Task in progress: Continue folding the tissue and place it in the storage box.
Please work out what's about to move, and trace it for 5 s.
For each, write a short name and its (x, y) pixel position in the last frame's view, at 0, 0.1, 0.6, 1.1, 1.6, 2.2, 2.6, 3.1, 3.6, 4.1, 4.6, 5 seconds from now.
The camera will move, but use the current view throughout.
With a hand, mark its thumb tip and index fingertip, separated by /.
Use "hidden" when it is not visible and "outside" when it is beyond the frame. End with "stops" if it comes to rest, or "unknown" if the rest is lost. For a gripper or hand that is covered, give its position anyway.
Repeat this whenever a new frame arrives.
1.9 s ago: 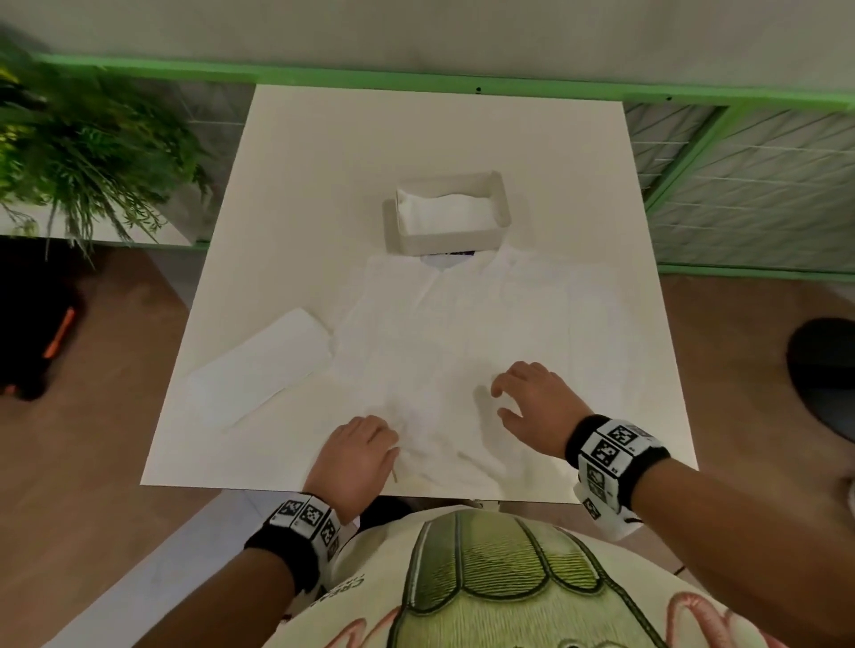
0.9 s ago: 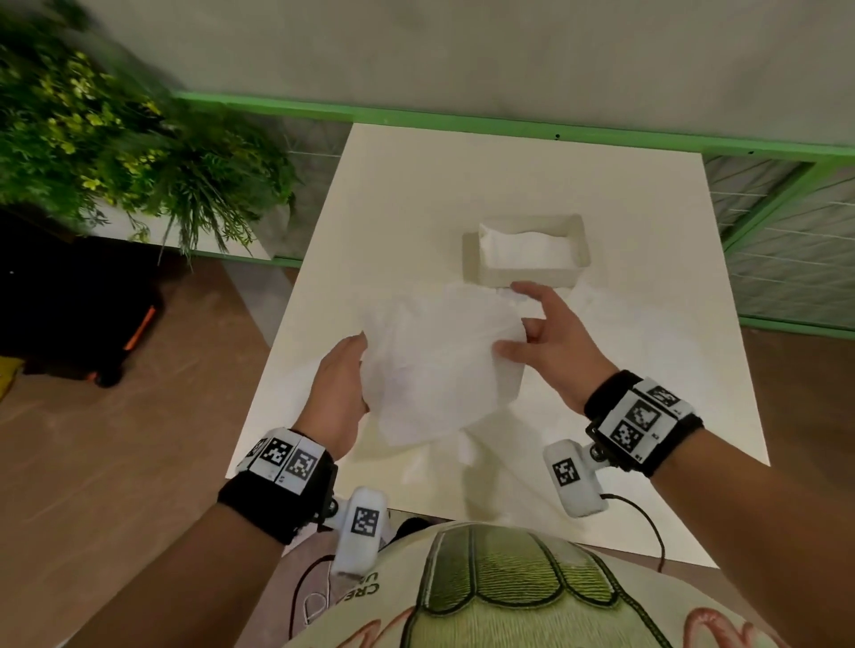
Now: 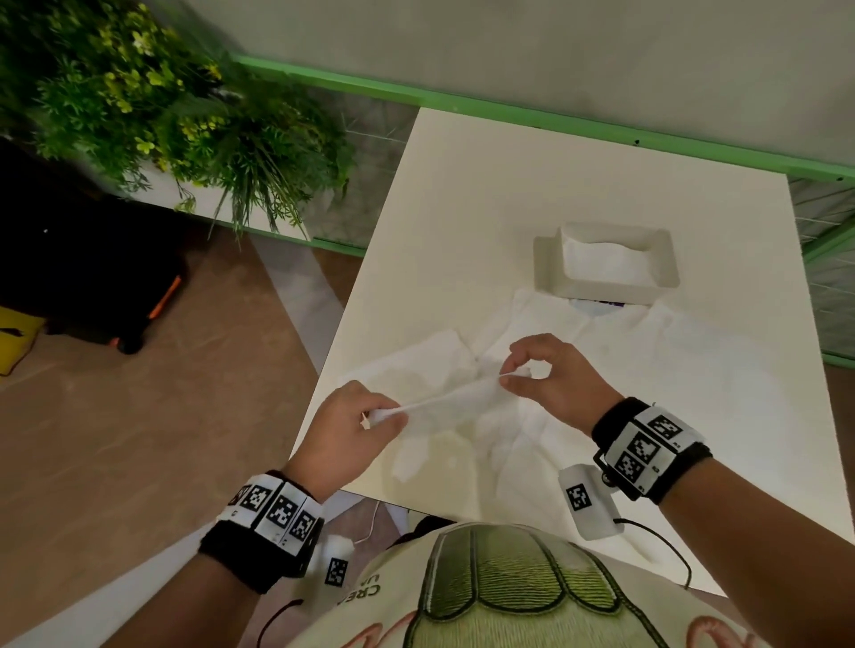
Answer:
white tissue: (452, 405) (443, 414) (412, 403) (407, 379) (409, 380) (409, 380) (409, 380) (409, 380) hidden hidden hidden hidden
white tissue: hidden hidden hidden hidden hidden (595, 480) (617, 478) (669, 472) (638, 364) (549, 351) (507, 401) (460, 373)
left hand: (405, 416)/(407, 418) (398, 422)/(397, 427) (360, 397)/(338, 425) (358, 393)/(349, 407) (348, 380)/(330, 375) (548, 476)/(549, 461) (563, 478)/(576, 470) (625, 421)/(615, 417) (612, 356)/(583, 319) (481, 341)/(487, 313) (436, 349)/(476, 307) (438, 351)/(466, 297)
right hand: (501, 381)/(505, 378) (492, 379)/(500, 383) (456, 376)/(458, 359) (442, 354)/(449, 321) (494, 339)/(498, 313) (629, 519)/(651, 502) (647, 507)/(634, 494) (691, 475)/(682, 435) (685, 375)/(674, 379) (646, 306)/(607, 302) (553, 333)/(548, 312) (474, 380)/(472, 345)

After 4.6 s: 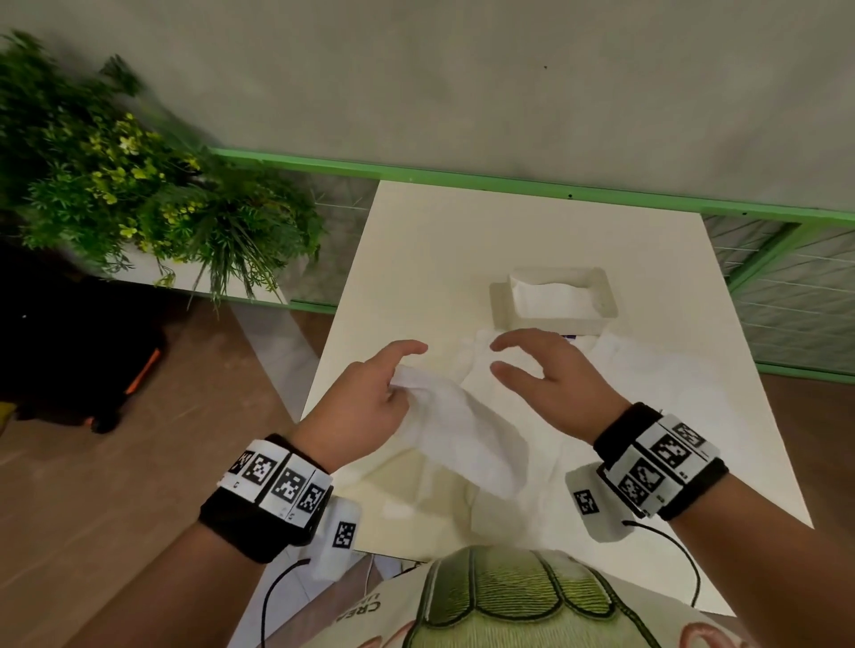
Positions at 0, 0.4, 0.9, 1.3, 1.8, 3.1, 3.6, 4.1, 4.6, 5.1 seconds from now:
white tissue: (461, 430) (415, 408) (423, 401) (407, 385) (393, 436) (373, 425) (392, 425) stops
white tissue: hidden hidden hidden hidden hidden hidden hidden (578, 500) (584, 510) (562, 427)
left hand: (395, 390)/(427, 349) (395, 391)/(415, 341) (399, 370)/(385, 322) (358, 355)/(344, 329) (353, 455)/(332, 400) (379, 482)/(365, 432) (384, 479)/(365, 431) (559, 533)/(517, 510) (529, 568)/(535, 556) (520, 409)/(523, 432)
right hand: (495, 365)/(490, 348) (431, 414)/(427, 383) (428, 371)/(425, 378) (442, 396)/(449, 407) (436, 411)/(441, 403) (401, 450)/(389, 408) (482, 423)/(476, 405) (636, 517)/(626, 509) (636, 511)/(625, 504) (610, 481)/(606, 454)

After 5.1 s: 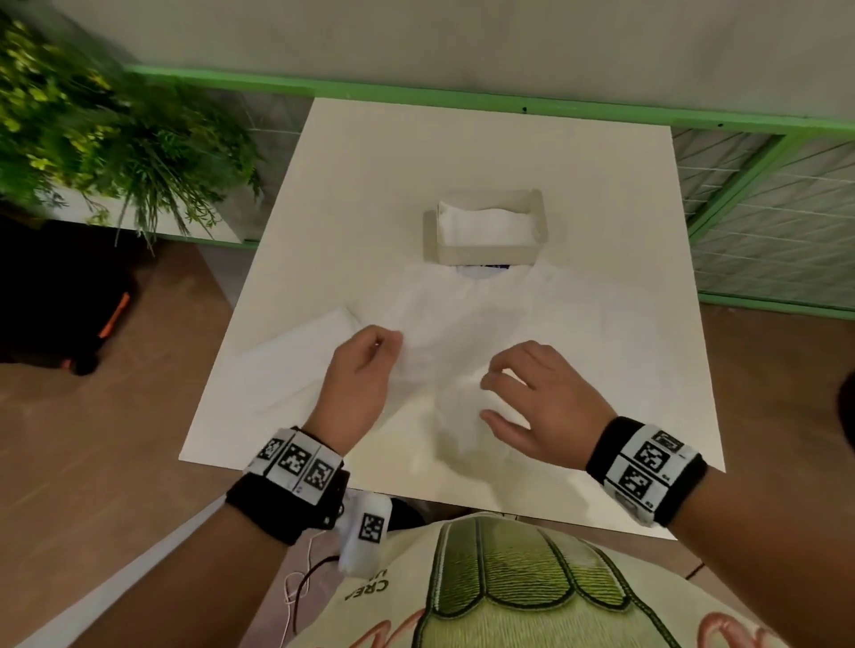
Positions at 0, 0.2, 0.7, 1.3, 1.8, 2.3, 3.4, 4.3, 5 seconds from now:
white tissue: (448, 354) (409, 318) (307, 384) (291, 392) (290, 360) (298, 352) (298, 352) hidden hidden
white tissue: hidden hidden hidden hidden hidden hidden (487, 381) (404, 290) (328, 374)
left hand: (397, 335)/(401, 360) (359, 304)/(370, 328) (257, 354)/(243, 328) (271, 404)/(266, 403) (237, 374)/(228, 363) (273, 393)/(256, 356) (472, 362)/(470, 366) (373, 304)/(374, 300) (280, 373)/(273, 380)
right hand: (486, 406)/(489, 380) (428, 382)/(438, 329) (364, 370)/(361, 369) (287, 358)/(293, 363) (331, 326)/(337, 312) (417, 315)/(414, 304) (475, 397)/(473, 335) (390, 243)/(387, 204) (345, 350)/(347, 346)

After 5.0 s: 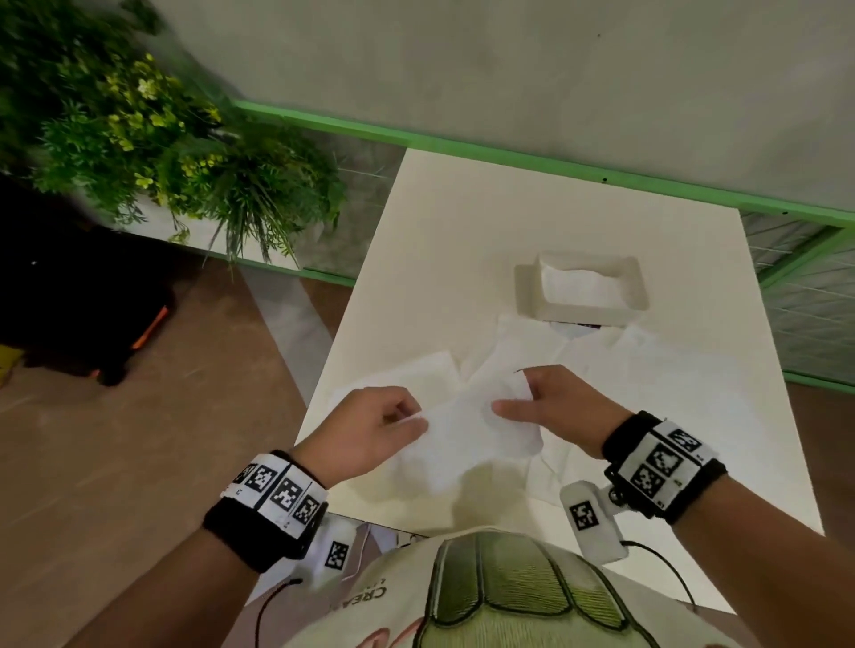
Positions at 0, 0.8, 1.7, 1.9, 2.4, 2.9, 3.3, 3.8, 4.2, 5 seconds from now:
white tissue: (470, 428) (412, 403) (396, 398) (396, 398) (396, 398) (396, 398) (396, 398) hidden hidden hidden
white tissue: hidden hidden hidden (572, 479) (572, 479) (587, 427) (561, 416) (511, 397) (491, 358) (408, 446)
left hand: (425, 423)/(419, 430) (362, 409)/(358, 401) (494, 450)/(486, 444) (569, 479)/(563, 456) (586, 471)/(582, 467) (630, 410)/(636, 421) (663, 390)/(649, 387) (551, 333)/(510, 295) (468, 383)/(463, 392) (352, 447)/(352, 448)
right hand: (495, 406)/(490, 400) (452, 380)/(474, 387) (652, 465)/(653, 466) (670, 495)/(666, 488) (717, 519)/(711, 513) (717, 453)/(702, 404) (671, 439)/(666, 370) (591, 378)/(608, 393) (521, 330)/(523, 330) (446, 418)/(445, 408)

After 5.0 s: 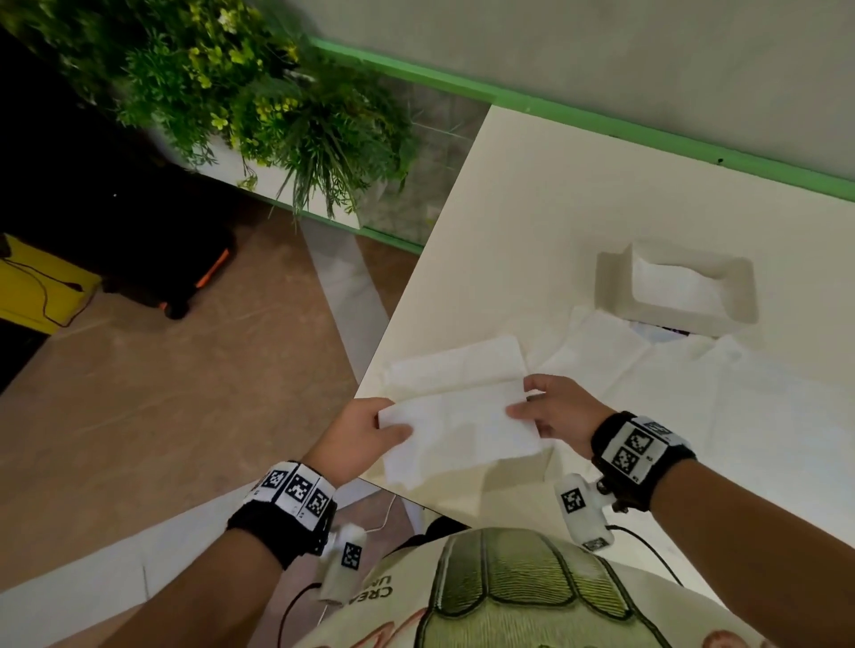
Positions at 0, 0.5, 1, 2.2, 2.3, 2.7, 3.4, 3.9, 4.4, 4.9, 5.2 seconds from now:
white tissue: (457, 428) (467, 378) (453, 377) (434, 372) (434, 372) (434, 372) (434, 372) hidden hidden hidden hidden
white tissue: hidden hidden hidden (685, 458) (688, 461) (736, 471) (829, 436) (664, 411) (524, 444) (462, 397) (456, 386)
left hand: (408, 428)/(408, 429) (402, 387)/(387, 348) (420, 434)/(425, 392) (551, 504)/(538, 473) (557, 510)/(544, 479) (543, 518)/(533, 494) (786, 485)/(776, 376) (631, 429)/(624, 428) (490, 427)/(478, 430) (417, 376)/(415, 389) (409, 375)/(405, 376)
right hand: (508, 412)/(507, 401) (509, 348)/(519, 323) (512, 417)/(496, 381) (759, 506)/(748, 485) (769, 511)/(754, 489) (821, 525)/(819, 534) (839, 407)/(842, 344) (685, 443)/(682, 350) (569, 432)/(573, 433) (500, 376)/(497, 367) (504, 353)/(501, 349)

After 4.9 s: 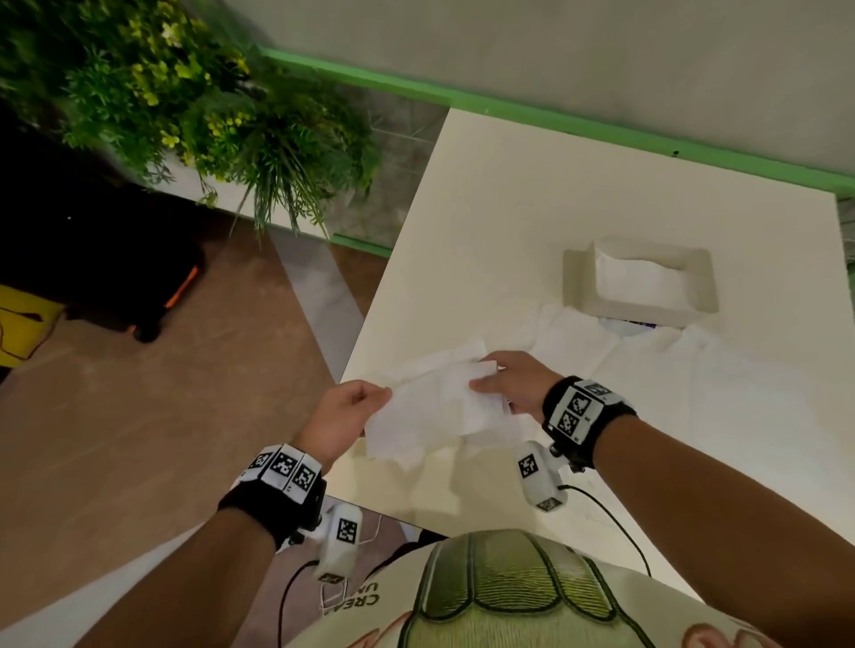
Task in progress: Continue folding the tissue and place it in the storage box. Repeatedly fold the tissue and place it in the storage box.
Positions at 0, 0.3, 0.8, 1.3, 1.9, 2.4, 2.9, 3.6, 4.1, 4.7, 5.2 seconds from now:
stack of folded white tissues: (427, 361) (427, 361) (430, 393) (424, 401) (576, 351) (666, 273) (639, 280) (643, 288) (656, 284) stops
left hand: (387, 390)/(387, 403) (381, 389)/(377, 390) (387, 396)/(372, 371) (382, 407)/(378, 400) (583, 320)/(595, 307) (629, 270)/(631, 216) (594, 277)/(595, 273) (596, 284)/(596, 266) (564, 343)/(555, 316) (457, 478)/(456, 464) (414, 481)/(416, 472)
right hand: (471, 384)/(468, 374) (475, 359)/(472, 356) (466, 367)/(492, 346) (461, 386)/(468, 367) (585, 378)/(580, 360) (721, 287)/(753, 263) (703, 295)/(690, 283) (705, 310)/(695, 295) (670, 364)/(673, 356) (585, 436)/(574, 419) (556, 456)/(565, 419)

